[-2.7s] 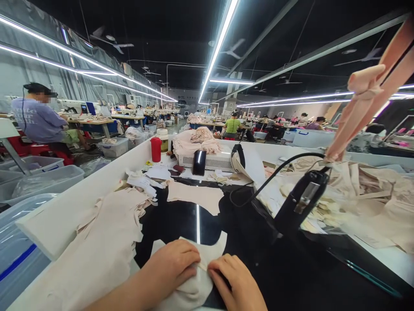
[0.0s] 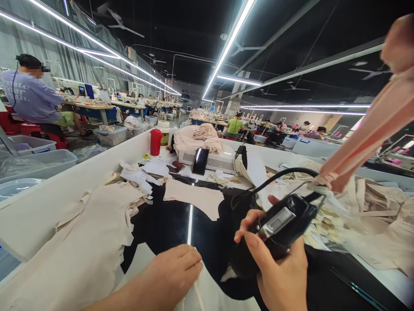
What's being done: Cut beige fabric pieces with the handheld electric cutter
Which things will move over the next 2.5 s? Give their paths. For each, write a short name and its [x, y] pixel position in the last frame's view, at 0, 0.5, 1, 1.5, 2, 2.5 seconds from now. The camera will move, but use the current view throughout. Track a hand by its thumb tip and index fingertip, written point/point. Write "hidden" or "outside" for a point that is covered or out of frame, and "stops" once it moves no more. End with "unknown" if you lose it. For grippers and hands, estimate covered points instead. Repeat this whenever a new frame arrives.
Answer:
black handheld electric cutter: [275, 233] [294, 256] [259, 220] [244, 215] [247, 218] [252, 224]
beige fabric piece: [202, 294] [202, 291] [199, 283] [198, 281] [198, 283] [199, 287]
left hand: [189, 270]/[202, 274] [186, 267]/[197, 276] [190, 265]/[197, 276] [187, 264]/[193, 277] [190, 267]/[198, 274] [187, 267]/[197, 277]
right hand: [244, 222]/[269, 200] [263, 241]/[285, 224] [235, 210]/[256, 196] [225, 207]/[244, 194] [227, 210]/[246, 199] [233, 214]/[251, 203]

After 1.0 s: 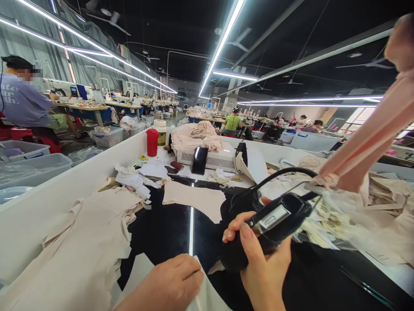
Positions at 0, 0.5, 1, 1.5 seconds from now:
black handheld electric cutter: [268, 228] [251, 222] [255, 226] [261, 233]
right hand: [241, 217]/[263, 199] [229, 213]/[249, 197] [232, 216]/[251, 203] [239, 221]/[258, 207]

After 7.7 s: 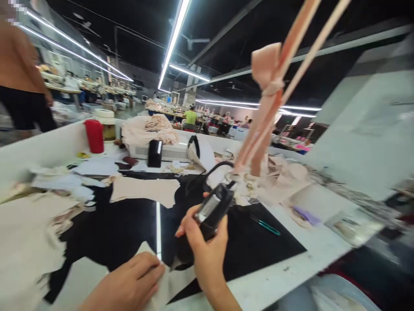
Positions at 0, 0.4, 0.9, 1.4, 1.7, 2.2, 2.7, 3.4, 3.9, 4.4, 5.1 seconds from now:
black handheld electric cutter: [207, 218] [211, 220] [208, 215] [204, 216] [224, 219] [234, 224] [234, 224] [226, 222] [220, 222] [214, 221] [215, 213]
beige fabric piece: [158, 283] [158, 288] [161, 287] [161, 287] [162, 284] [144, 281] [144, 280] [143, 279] [142, 277] [142, 279] [150, 282]
left hand: [153, 277]/[162, 274] [157, 282]/[163, 278] [155, 283]/[163, 278] [154, 284]/[163, 278] [159, 280]/[165, 278] [176, 283]/[176, 284] [171, 287]/[178, 284] [170, 288]/[178, 284] [172, 288]/[179, 281] [173, 287]/[177, 279] [159, 287]/[172, 277]
right hand: [185, 215]/[207, 200] [188, 215]/[208, 198] [187, 211]/[206, 192] [184, 212]/[200, 198] [200, 215]/[218, 200] [210, 219]/[227, 206] [211, 220]/[228, 206] [206, 217]/[223, 200] [198, 217]/[215, 204] [195, 215]/[210, 203] [192, 210]/[207, 207]

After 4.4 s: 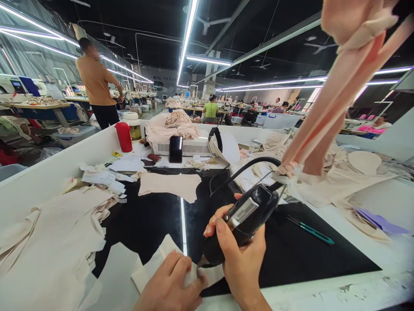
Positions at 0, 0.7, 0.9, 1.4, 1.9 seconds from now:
black handheld electric cutter: [241, 220] [243, 211] [247, 206] [271, 183] [271, 183]
beige fabric piece: [169, 266] [177, 271] [175, 279] [197, 266] [146, 228]
left hand: [199, 280]/[203, 273] [186, 278]/[197, 271] [162, 251]/[175, 256] [188, 254]/[189, 260] [156, 184]/[158, 176]
right hand: [219, 212]/[236, 199] [215, 207]/[233, 204] [224, 205]/[239, 198] [223, 258]/[218, 262] [147, 250]/[155, 227]

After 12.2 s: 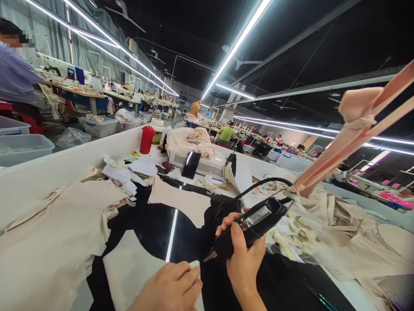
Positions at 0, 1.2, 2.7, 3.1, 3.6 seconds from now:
black handheld electric cutter: [251, 225] [246, 224] [280, 249] [315, 289] [316, 291]
beige fabric piece: [142, 275] [142, 273] [141, 263] [143, 273] [142, 270]
left hand: [202, 300]/[200, 281] [204, 299]/[201, 282] [184, 275]/[193, 264] outside outside
right hand: [233, 219]/[243, 214] [228, 219]/[237, 212] [244, 233]/[257, 227] [268, 265]/[285, 256] [269, 270]/[284, 260]

